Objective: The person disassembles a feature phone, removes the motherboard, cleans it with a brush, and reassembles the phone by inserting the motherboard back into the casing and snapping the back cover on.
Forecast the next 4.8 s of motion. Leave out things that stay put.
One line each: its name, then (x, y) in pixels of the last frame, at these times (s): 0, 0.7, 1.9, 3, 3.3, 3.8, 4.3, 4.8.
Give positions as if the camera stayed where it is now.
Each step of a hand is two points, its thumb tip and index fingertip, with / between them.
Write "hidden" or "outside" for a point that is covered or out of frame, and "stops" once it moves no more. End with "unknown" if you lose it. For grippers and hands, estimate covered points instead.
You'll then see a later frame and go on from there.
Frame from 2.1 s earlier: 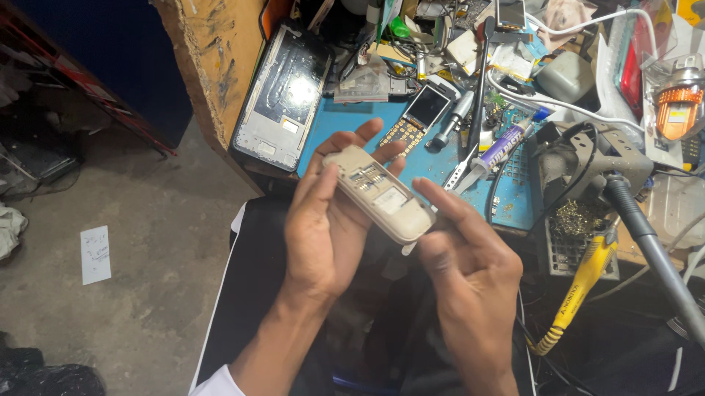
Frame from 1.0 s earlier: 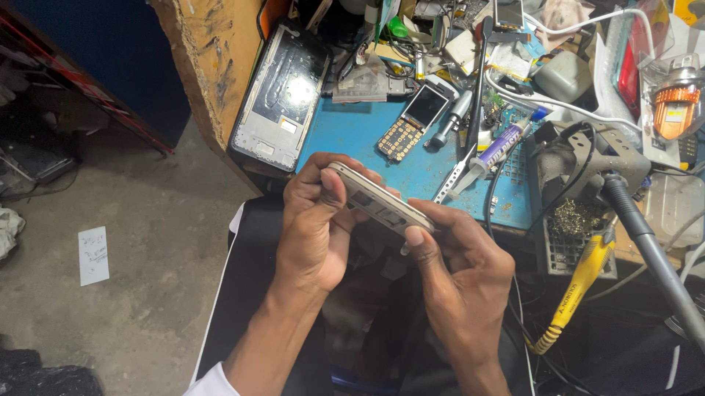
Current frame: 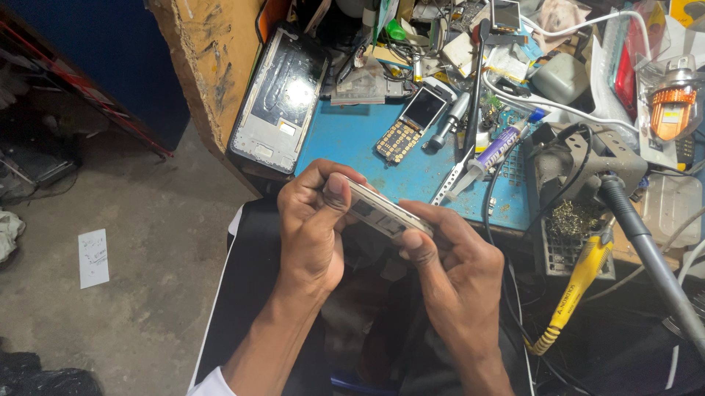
beige feature phone casing: (383, 209) (404, 205) (400, 206) (395, 222) (406, 225) (395, 216) (401, 216) (411, 215)
left hand: (343, 178)/(357, 183) (372, 182)/(384, 166) (351, 196)/(373, 171) (358, 177)/(392, 168) (364, 193)/(409, 161) (361, 204)/(368, 182) (374, 208)/(372, 196) (409, 213)/(404, 194)
right hand: (405, 230)/(405, 206) (441, 217)/(423, 207) (426, 227)/(430, 202) (420, 226)/(402, 224) (441, 221)/(409, 238) (446, 220)/(404, 210) (409, 228)/(415, 207) (414, 227)/(424, 201)

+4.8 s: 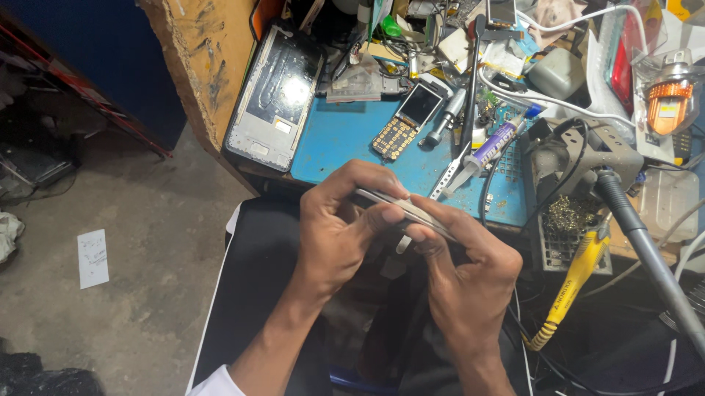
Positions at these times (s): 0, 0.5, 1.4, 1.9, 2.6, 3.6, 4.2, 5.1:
beige feature phone casing: (405, 212) (403, 210) (412, 214) (413, 215) (421, 212) (418, 206) (418, 219) (436, 221)
left hand: (403, 209)/(398, 191) (390, 210)/(387, 197) (424, 218)/(408, 200) (424, 225)/(409, 199) (412, 212)/(402, 193) (421, 219)/(412, 191) (436, 228)/(419, 211) (450, 232)/(440, 212)
right hand: (409, 224)/(419, 198) (425, 223)/(425, 203) (438, 215)/(431, 200) (423, 223)/(427, 197) (426, 216)/(434, 202) (422, 215)/(431, 192) (430, 221)/(437, 211) (454, 229)/(443, 224)

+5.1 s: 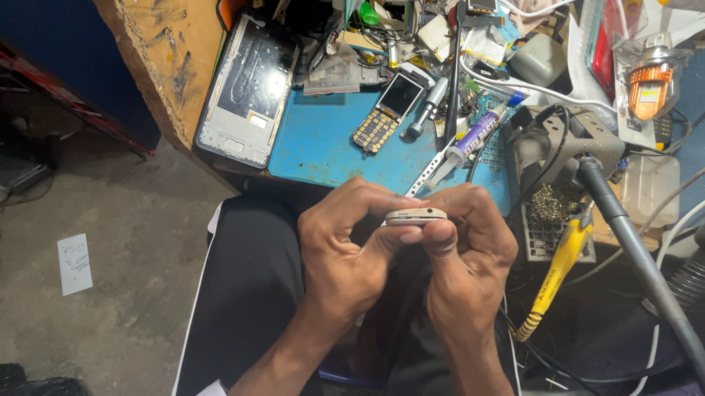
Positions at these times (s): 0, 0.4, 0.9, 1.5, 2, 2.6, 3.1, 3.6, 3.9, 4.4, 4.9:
beige feature phone casing: (415, 217) (423, 213) (441, 207) (407, 208) (405, 214) (410, 201) (412, 204) (418, 198) (416, 203) stops
left hand: (429, 228)/(418, 207) (433, 219)/(419, 204) (441, 225)/(433, 189) (414, 217)/(399, 191) (406, 213)/(391, 197) (391, 213)/(380, 181) (386, 203)/(369, 193) (374, 200)/(381, 172) (379, 203)/(371, 185) (375, 201)/(372, 183) (364, 196)/(372, 191)
right hand: (433, 224)/(423, 219) (441, 224)/(433, 223) (520, 192)/(484, 176) (419, 217)/(423, 184) (405, 219)/(414, 200) (440, 217)/(429, 189) (443, 219)/(429, 192) (454, 208)/(443, 184) (453, 219)/(443, 190) (452, 219)/(440, 193) (449, 220)/(438, 194)

